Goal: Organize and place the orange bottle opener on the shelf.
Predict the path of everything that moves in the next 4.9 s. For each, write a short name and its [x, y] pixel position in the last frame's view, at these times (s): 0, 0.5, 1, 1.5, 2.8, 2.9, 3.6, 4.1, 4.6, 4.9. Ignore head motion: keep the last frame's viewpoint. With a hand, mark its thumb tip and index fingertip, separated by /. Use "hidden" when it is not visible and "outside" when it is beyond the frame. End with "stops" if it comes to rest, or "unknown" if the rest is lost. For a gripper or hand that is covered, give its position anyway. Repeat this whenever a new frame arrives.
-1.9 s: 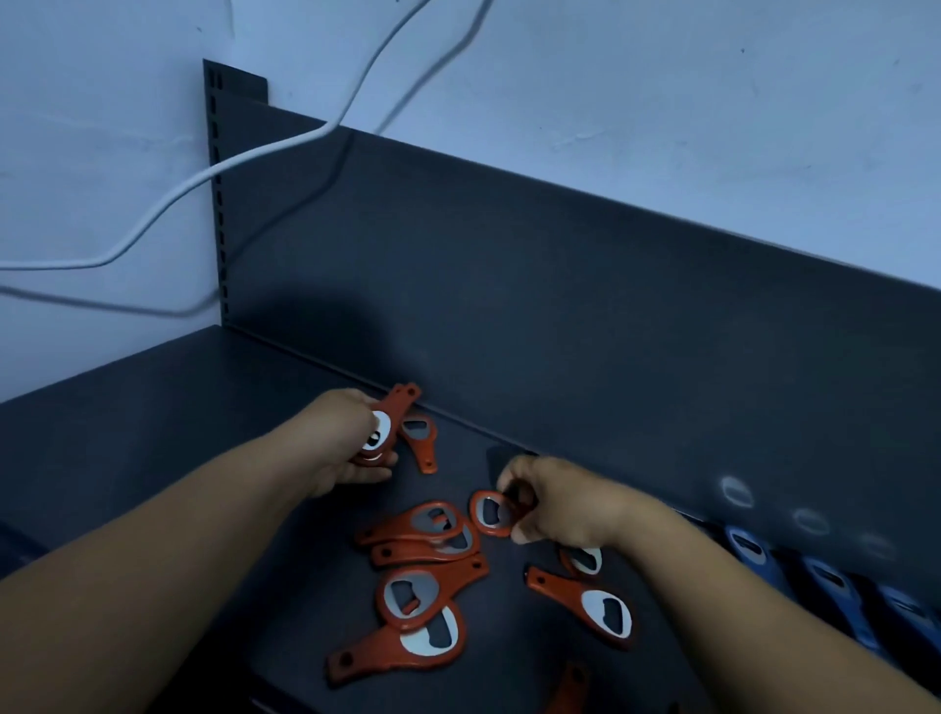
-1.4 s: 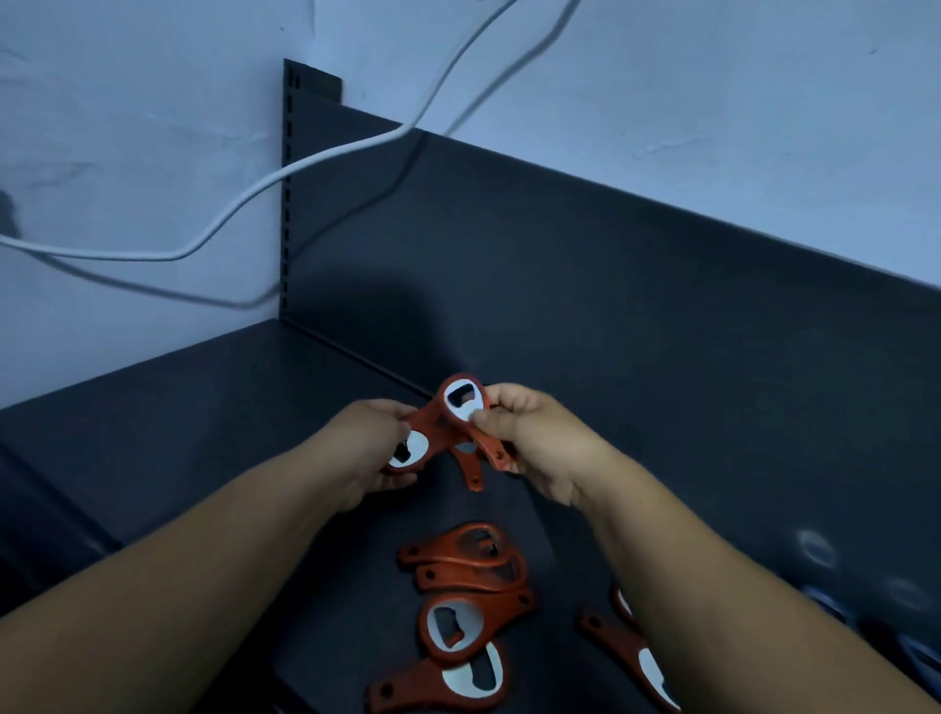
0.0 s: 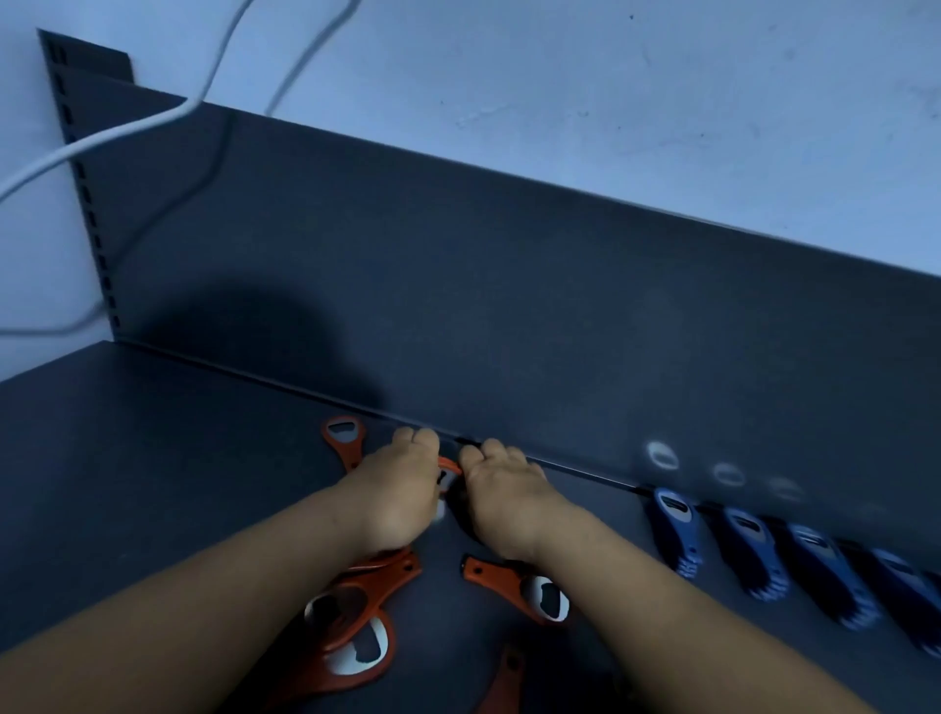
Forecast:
stack of orange bottle openers: [447, 474] [596, 468] outside outside outside stops
orange bottle opener: [518, 589] [518, 589] [518, 589] [518, 589] [518, 589] [518, 589] [518, 589] [689, 640] hidden hidden
left hand: [434, 479]/[431, 467] [564, 450]/[572, 457] [935, 575]/outside outside outside outside outside/[584, 664] outside outside outside
right hand: [470, 499]/[460, 459] [586, 495]/[588, 493] outside outside outside outside outside/[671, 646] [730, 663]/[725, 659] outside outside

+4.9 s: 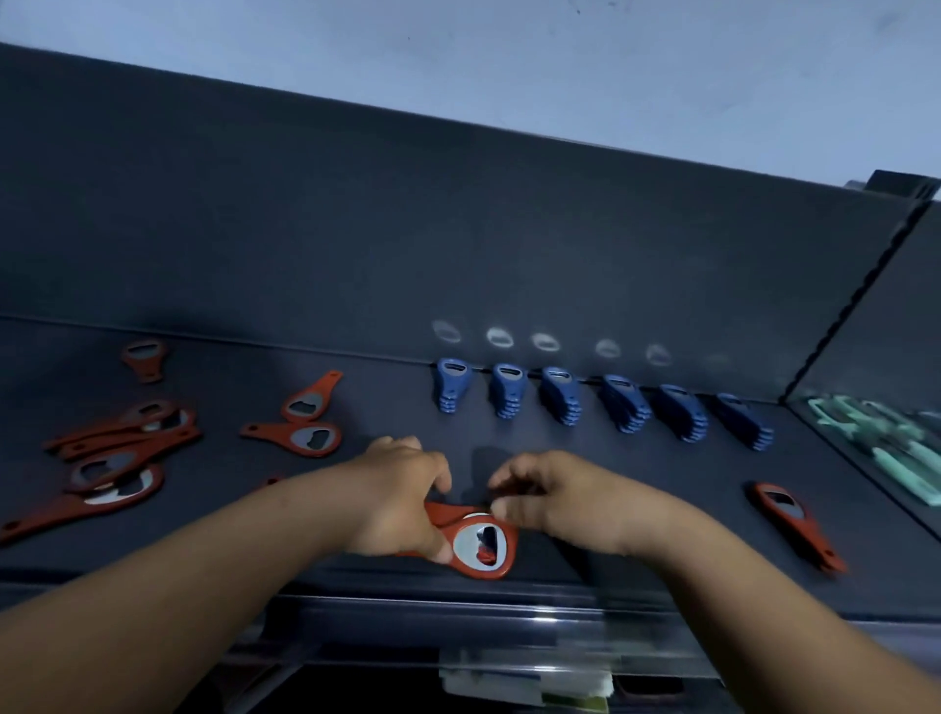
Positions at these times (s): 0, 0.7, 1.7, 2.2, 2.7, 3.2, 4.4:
orange bottle opener: [470, 540] [482, 467] [496, 461] [656, 465] [745, 505] [765, 522] hidden
left hand: [458, 552]/[457, 488] [462, 460]/[465, 454] [480, 458]/[478, 465] [649, 512]/[631, 454] [744, 543]/[754, 523] [760, 550]/[776, 506] [174, 488]/[127, 430]
right hand: [490, 512]/[483, 495] [485, 477]/[470, 449] [502, 470]/[505, 459] [654, 448]/[647, 435] [713, 478]/[694, 468] [718, 483]/[694, 470] [200, 529]/[211, 443]

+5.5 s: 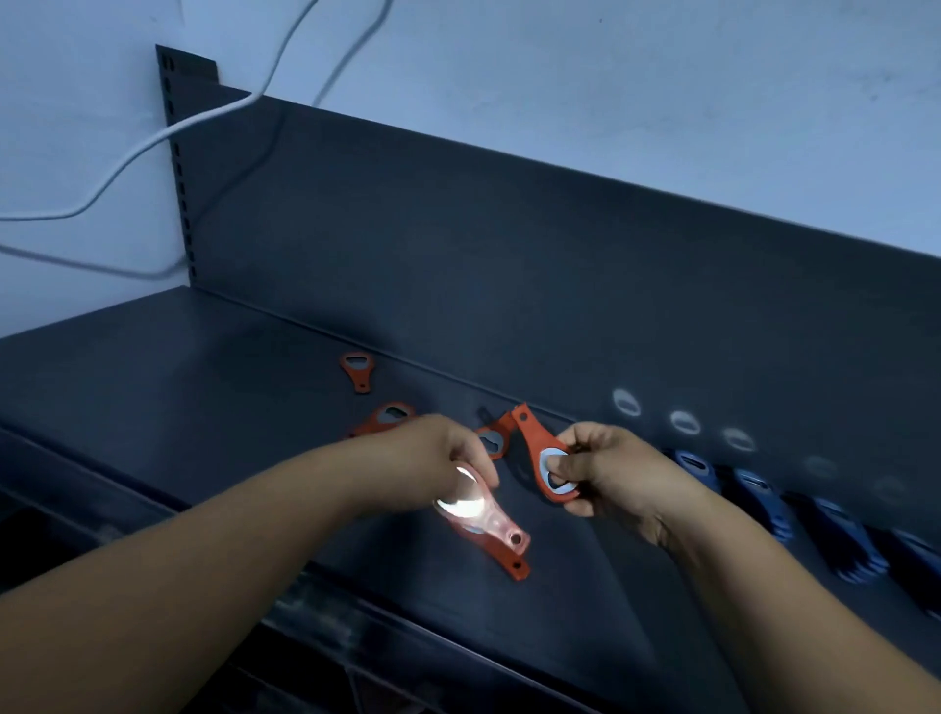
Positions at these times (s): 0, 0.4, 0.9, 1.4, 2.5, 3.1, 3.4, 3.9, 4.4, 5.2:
orange bottle opener: [479, 511] [491, 544] [536, 480] [551, 519] [742, 579] [923, 712] [912, 708] [901, 691] stops
orange bottle opener: [543, 452] [569, 478] hidden hidden hidden hidden hidden hidden hidden hidden
orange bottle opener: [543, 452] [573, 479] hidden hidden hidden hidden hidden hidden hidden hidden
orange bottle opener: [335, 496] [335, 496] [335, 496] [335, 496] [335, 496] [335, 496] [335, 496] [335, 496] [335, 496] [322, 459]
orange bottle opener: [382, 420] [382, 420] [382, 420] [382, 420] [382, 420] [382, 420] [382, 420] [382, 420] [382, 420] [373, 437]
left hand: [469, 493]/[495, 488] [481, 534]/[472, 513] [527, 446]/[523, 454] [536, 520]/[541, 505] [689, 530]/[703, 521] [862, 631]/[885, 635] [858, 626]/[887, 640] [820, 603]/[862, 610] [504, 495]/[510, 450] [295, 477]/[299, 463]
right hand: [541, 463]/[545, 457] [569, 493]/[578, 489] [504, 494]/[516, 489] [557, 533]/[546, 489] [745, 574]/[737, 565] [898, 647]/[895, 638] [895, 649]/[885, 639] [893, 640]/[881, 624] [573, 521]/[560, 464] [397, 451]/[381, 421]

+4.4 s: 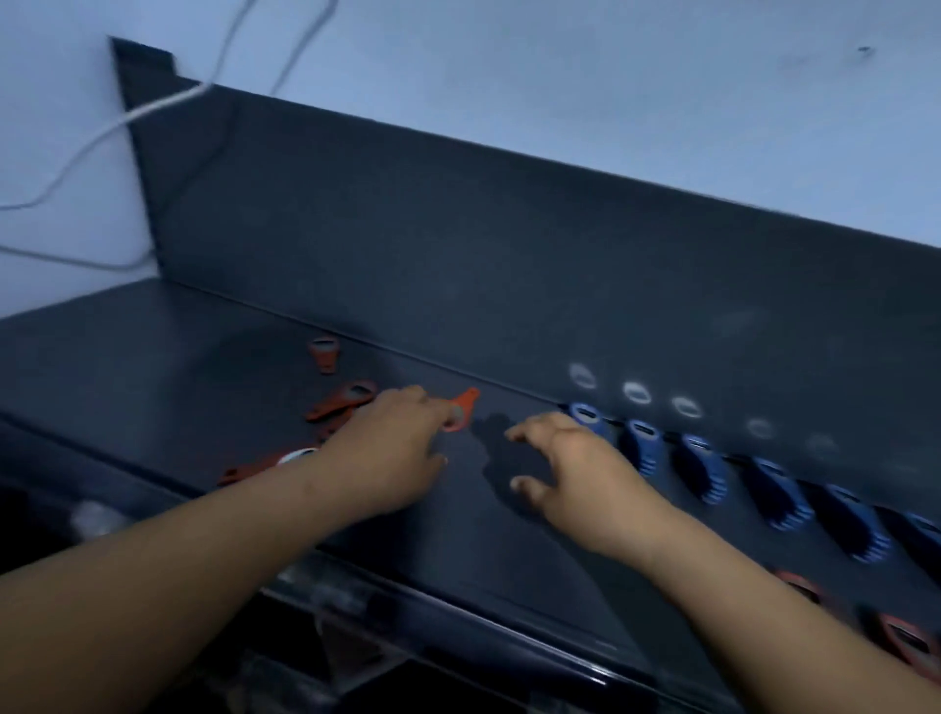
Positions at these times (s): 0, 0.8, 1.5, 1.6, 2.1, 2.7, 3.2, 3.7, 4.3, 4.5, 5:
orange bottle opener: [276, 464] [292, 435] [341, 393] [387, 401] [492, 494] [495, 485] [544, 472] [654, 534] [680, 577] [691, 587] [695, 564]
orange bottle opener: [344, 399] [339, 414] [374, 444] [390, 454] hidden hidden hidden hidden hidden hidden hidden
orange bottle opener: [338, 424] [337, 422] [369, 446] [386, 458] hidden hidden hidden hidden hidden hidden hidden
left hand: [448, 455]/[456, 416] [252, 449]/[256, 436] [338, 355]/[342, 419] [404, 403]/[393, 441] [470, 486]/[469, 475] [481, 491]/[485, 469] [514, 459]/[521, 453] [648, 581]/[648, 547] [712, 610]/[723, 579] [729, 628]/[731, 591] [573, 490]/[570, 447]
right hand: [510, 476]/[501, 426] [354, 424]/[340, 398] [379, 437]/[375, 415] [394, 450]/[405, 424] [505, 492]/[488, 478] [510, 496]/[488, 441] [564, 478]/[554, 475] [675, 519]/[661, 507] [683, 549]/[664, 527] [686, 550]/[669, 532] [609, 461]/[596, 450]

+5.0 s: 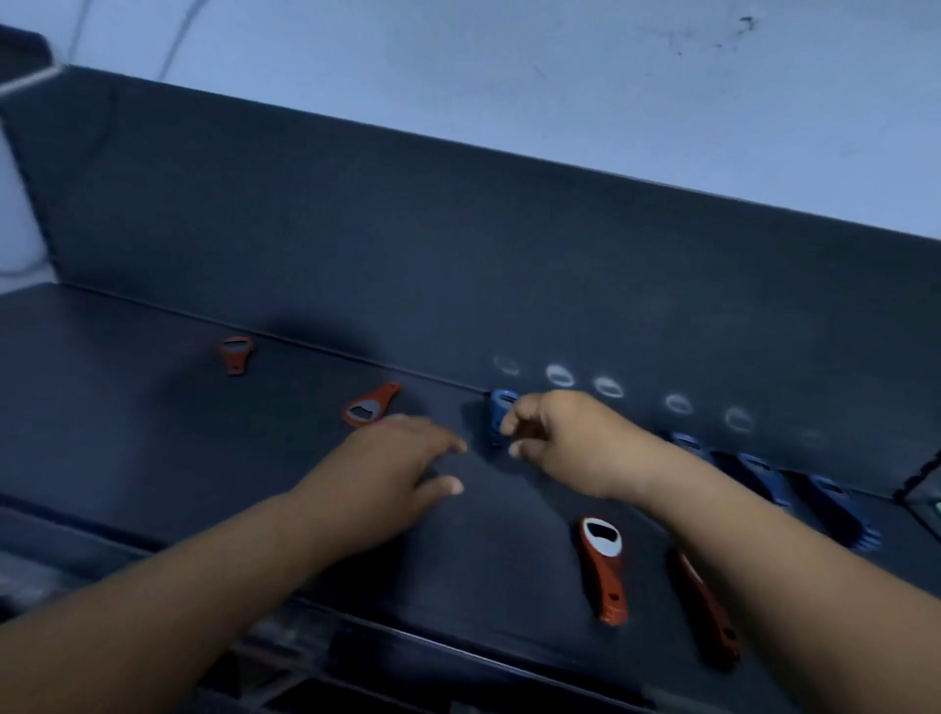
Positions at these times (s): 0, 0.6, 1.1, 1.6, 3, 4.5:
orange bottle opener: [235, 353] [246, 369] [255, 383] [321, 414] hidden hidden
orange bottle opener: [370, 403] [353, 413] [349, 418] [345, 425] [450, 477] [517, 543]
left hand: [469, 478]/[472, 435] [243, 353]/[229, 339] [269, 378]/[272, 333] [357, 384]/[363, 388] [414, 477]/[425, 455] [507, 594]/[521, 543]
right hand: [512, 446]/[501, 436] [333, 420]/[343, 386] [371, 381]/[373, 375] [371, 388]/[364, 400] [477, 475]/[470, 472] [527, 478]/[517, 484]

